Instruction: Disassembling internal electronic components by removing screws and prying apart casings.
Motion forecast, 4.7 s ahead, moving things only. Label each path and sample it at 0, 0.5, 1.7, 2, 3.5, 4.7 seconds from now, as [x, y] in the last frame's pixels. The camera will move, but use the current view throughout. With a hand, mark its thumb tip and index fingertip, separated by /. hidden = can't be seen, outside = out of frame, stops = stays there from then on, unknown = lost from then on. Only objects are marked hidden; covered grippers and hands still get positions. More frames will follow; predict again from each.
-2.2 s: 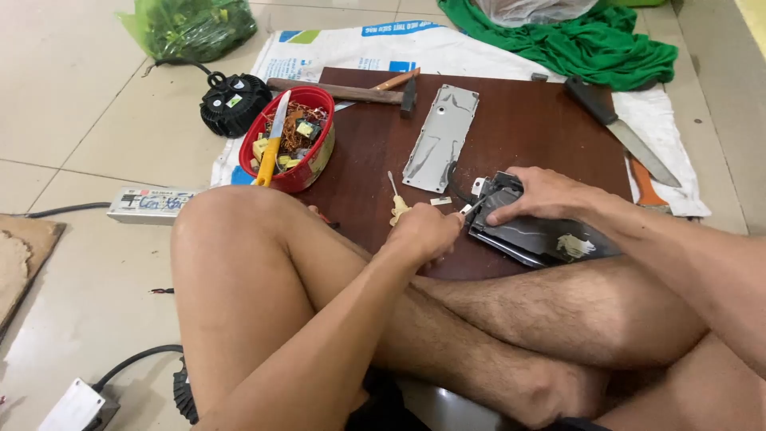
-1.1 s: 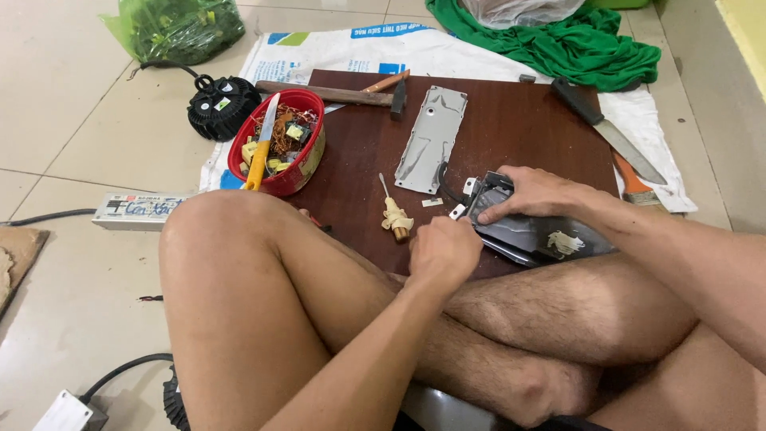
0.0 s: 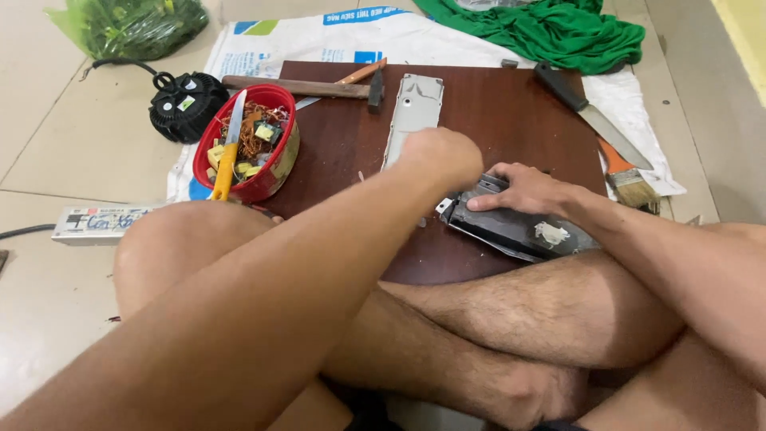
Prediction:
yellow and red screwdriver: hidden hidden [427, 224] [428, 228] [335, 192] [335, 192]
screwdriver with tape-wrapped handle: [361, 176] [361, 176] [361, 176] [361, 176] [375, 190] [436, 236]
left hand: [456, 162]/[451, 175] [453, 228]/[445, 233] [440, 234]/[432, 239] [440, 237]/[430, 239] [385, 218]/[366, 211] [436, 244]/[422, 247]
right hand: [469, 212]/[483, 187] [474, 208]/[488, 187] [470, 174]/[472, 169] [449, 146]/[451, 143] [469, 250]/[500, 175] [470, 227]/[499, 188]

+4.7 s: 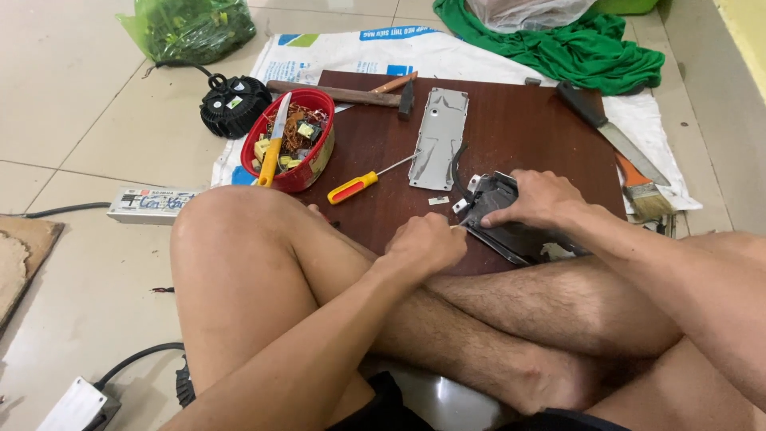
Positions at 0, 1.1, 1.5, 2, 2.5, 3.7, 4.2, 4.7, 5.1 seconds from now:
black potted power supply in metal casing: [527, 225] [547, 231] [546, 233] [521, 213] [545, 219] [549, 216] [553, 222] [548, 221] [535, 228]
screwdriver with tape-wrapped handle: [455, 229] hidden hidden hidden [435, 199] [440, 221] stops
left hand: [455, 235]/[440, 240] [485, 208]/[467, 221] [497, 221]/[490, 236] [491, 229]/[472, 224] [431, 206]/[427, 215] [443, 228]/[437, 227] [444, 228]/[441, 228] [440, 231]/[429, 226] [442, 235]/[433, 228]
right hand: [486, 226]/[514, 193] [481, 215]/[506, 202] [491, 217]/[511, 209] [475, 214]/[493, 200] [494, 204]/[516, 191] [478, 192]/[488, 191] [471, 201]/[499, 183] [473, 202]/[491, 191] [497, 142]/[508, 134]

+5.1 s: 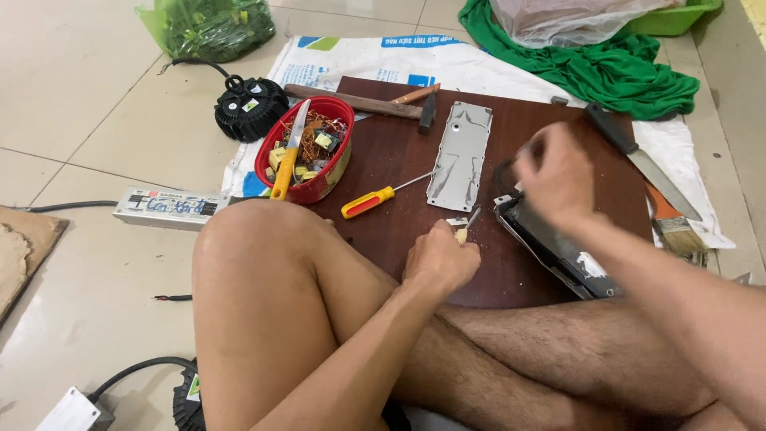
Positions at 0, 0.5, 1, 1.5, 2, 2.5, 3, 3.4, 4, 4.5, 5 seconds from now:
left hand: [463, 250]/[452, 240] [455, 233]/[449, 239] [463, 245]/[455, 250] [466, 243]/[461, 247] [460, 243]/[459, 247] [482, 224]/[478, 231] [512, 248]/[508, 250] [506, 252]/[514, 256] [484, 228]/[484, 236] [457, 228]/[452, 237] [458, 224]/[450, 226]
right hand: [524, 154]/[536, 146] [510, 258]/[530, 199] [507, 260]/[530, 195] [509, 261]/[531, 198] [508, 259]/[531, 197] [514, 262]/[525, 201] [528, 247]/[530, 217] [517, 233]/[526, 196] [505, 244]/[532, 203] stops

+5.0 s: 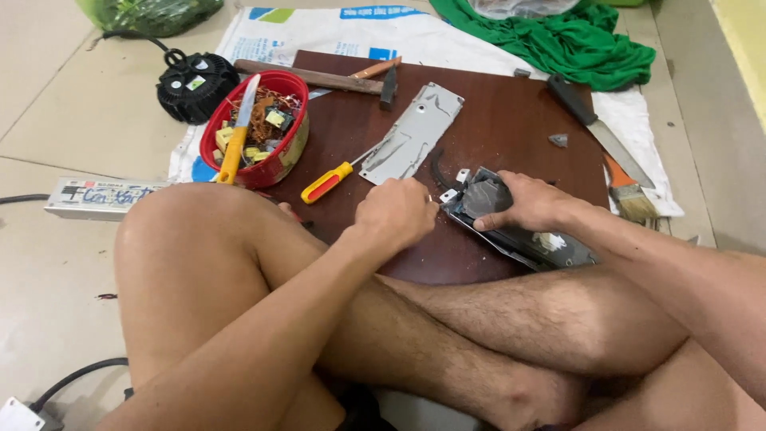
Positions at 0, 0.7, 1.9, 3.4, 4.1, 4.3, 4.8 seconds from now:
screwdriver with tape-wrapped handle: [433, 205] [439, 210] hidden [425, 212] [420, 183] [425, 204] [433, 217]
left hand: [427, 207]/[420, 210] [437, 204]/[431, 208] [485, 229]/[483, 230] [420, 217]/[413, 223] [412, 190]/[414, 200] [425, 210]/[425, 216] [424, 222]/[426, 234]
right hand: [473, 229]/[500, 179] [476, 228]/[502, 179] [493, 215]/[499, 187] [478, 221]/[508, 178] [478, 223]/[493, 171] [474, 223]/[493, 170] [472, 230]/[504, 176]

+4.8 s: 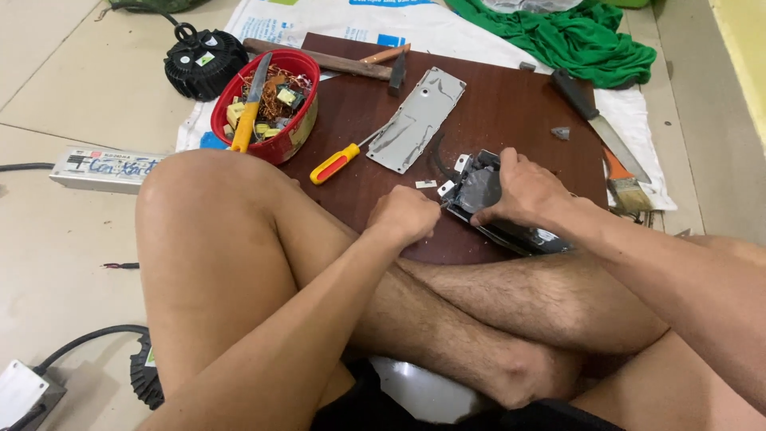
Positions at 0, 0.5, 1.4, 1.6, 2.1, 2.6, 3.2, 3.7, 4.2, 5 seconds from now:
black potted power supply in metal casing: [515, 211] [526, 212] [530, 218] [530, 216] [531, 229] [517, 213] [519, 216] [523, 213] [528, 211] [529, 211]
left hand: [429, 210]/[430, 223] [431, 209]/[436, 219] [443, 185]/[438, 191] [461, 190]/[448, 189] [501, 206]/[500, 178] [459, 225]/[461, 233] [479, 221]/[480, 231] [463, 223]/[459, 223] [455, 214]/[443, 217] [437, 200]/[437, 216]
right hand: [474, 222]/[507, 171] [475, 225]/[509, 170] [484, 215]/[515, 176] [483, 213]/[512, 179] [501, 215]/[504, 173] [487, 213]/[515, 162] [501, 213]/[514, 170] [491, 204]/[521, 167] [497, 221]/[520, 150] [491, 221]/[509, 153]

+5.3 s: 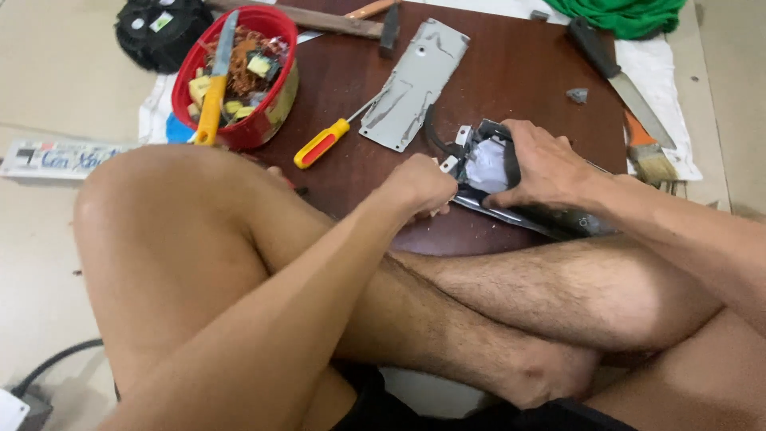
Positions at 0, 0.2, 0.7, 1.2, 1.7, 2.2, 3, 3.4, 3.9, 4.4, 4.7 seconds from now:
screwdriver with tape-wrapped handle: [438, 206] [430, 196] [423, 200] [430, 195] [436, 190] [443, 185] hidden hidden hidden hidden hidden
left hand: [448, 192]/[445, 206] [425, 182]/[429, 205] [433, 182]/[427, 193] [462, 177]/[457, 185] [508, 194]/[509, 199] [423, 185]/[423, 191] [456, 212]/[455, 206] [428, 188]/[432, 189] [436, 202]/[438, 202] [421, 201]/[408, 204] [434, 192]/[426, 192]
right hand: [485, 204]/[500, 128] [487, 206]/[501, 130] [488, 205]/[503, 130] [492, 207]/[503, 135] [493, 176]/[498, 141] [491, 201]/[508, 132] [483, 201]/[508, 130] [481, 204]/[505, 135] [483, 209]/[507, 135] stops

